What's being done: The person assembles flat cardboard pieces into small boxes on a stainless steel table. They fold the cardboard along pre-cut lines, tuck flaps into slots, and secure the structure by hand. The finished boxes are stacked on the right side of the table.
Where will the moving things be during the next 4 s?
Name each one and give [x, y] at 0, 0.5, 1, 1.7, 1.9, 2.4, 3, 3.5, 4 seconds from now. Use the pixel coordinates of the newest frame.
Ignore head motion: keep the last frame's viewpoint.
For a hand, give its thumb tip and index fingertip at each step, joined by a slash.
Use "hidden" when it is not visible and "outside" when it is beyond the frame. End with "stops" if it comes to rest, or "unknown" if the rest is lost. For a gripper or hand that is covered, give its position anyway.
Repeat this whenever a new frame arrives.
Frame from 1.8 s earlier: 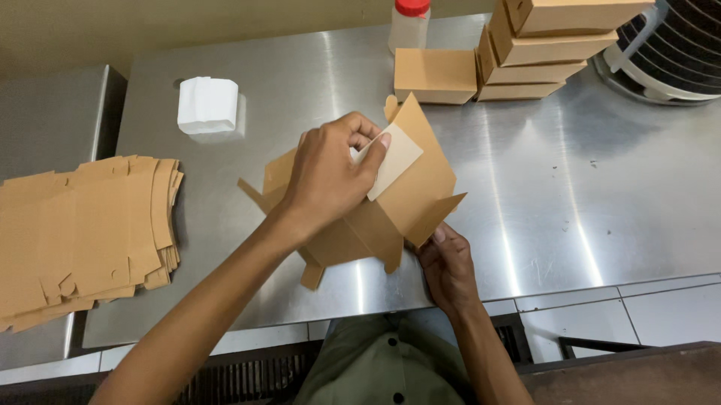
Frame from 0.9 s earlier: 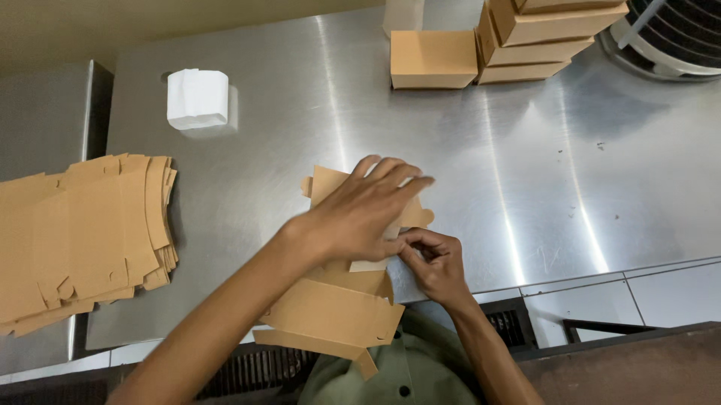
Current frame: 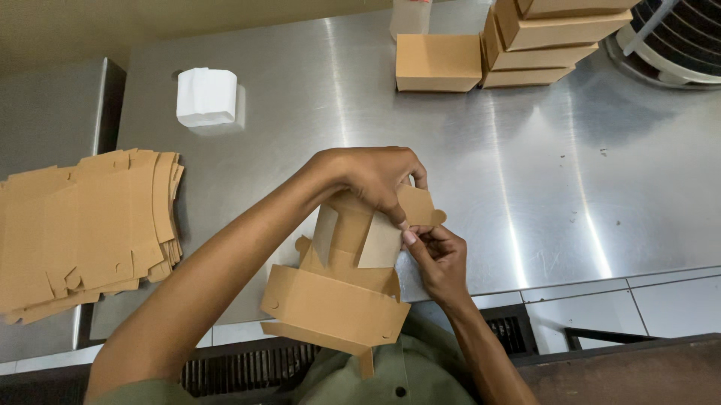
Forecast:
brown die-cut cardboard box blank: [346, 268] [352, 261] [354, 255] [357, 261] [357, 263] [359, 268] [360, 269] [356, 264] [361, 260]
left hand: [400, 224]/[415, 203] [393, 208]/[406, 185] [390, 202]/[406, 178] [398, 210]/[413, 186] [401, 212]/[416, 187] [406, 224]/[419, 199] [377, 105]/[378, 58] [296, 192]/[301, 157] [264, 308]/[290, 269]
right hand: [406, 234]/[405, 232] [400, 233]/[398, 232] [398, 236]/[399, 241] [405, 233]/[401, 236] [408, 235]/[406, 236] [415, 230]/[412, 231] [415, 230]/[411, 233] [415, 225]/[412, 229] [419, 222]/[413, 226]

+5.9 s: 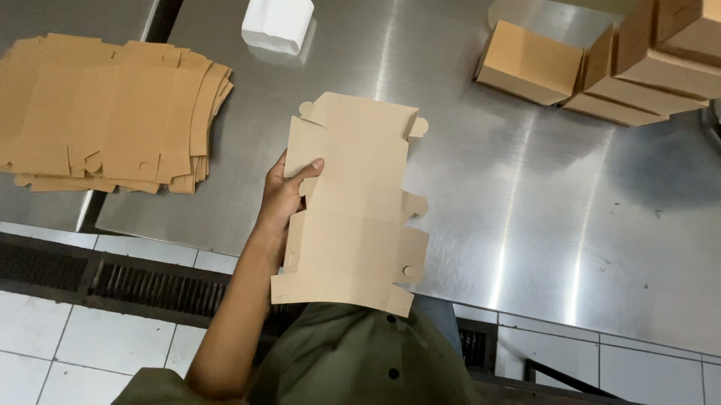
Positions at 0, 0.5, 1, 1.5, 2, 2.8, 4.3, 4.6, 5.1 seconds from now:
brown die-cut cardboard box blank: [351, 205] [359, 201] [369, 205] [380, 239] [413, 240] [428, 241] [433, 195] stops
left hand: [324, 162]/[313, 148] [318, 165]/[315, 157] [323, 165]/[325, 154] [349, 186]/[350, 171] [379, 188]/[378, 178] [376, 193]/[376, 184] [460, 110]/[466, 94] [463, 109]/[473, 90] [464, 107]/[475, 91]

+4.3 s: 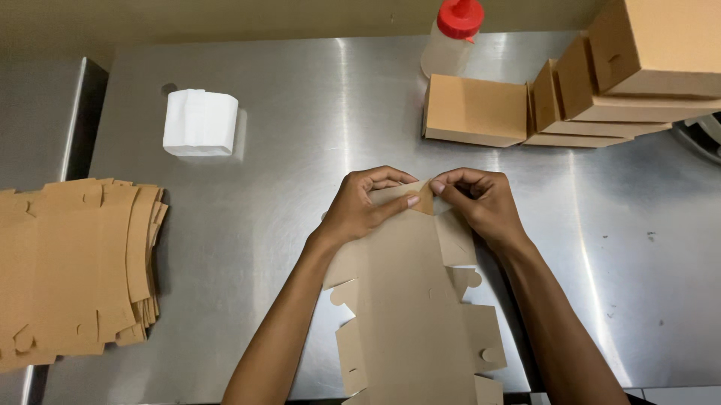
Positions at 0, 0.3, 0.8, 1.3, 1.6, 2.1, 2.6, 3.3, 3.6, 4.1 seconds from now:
left hand: [413, 200]/[416, 178] [416, 198]/[422, 174] [416, 196]/[424, 175] [416, 195]/[424, 176] [413, 192]/[421, 175] [412, 190]/[419, 173] [408, 183]/[413, 165] [407, 183]/[412, 165] [413, 187]/[419, 171] [413, 189]/[420, 174]
right hand: [433, 186]/[431, 186] [432, 187]/[431, 188] [433, 180]/[432, 186] [428, 183]/[430, 191] [429, 186]/[429, 188] [430, 191]/[429, 192] [430, 194]/[429, 197] [428, 200]/[429, 201] [434, 191]/[433, 190] [433, 192]/[432, 191]

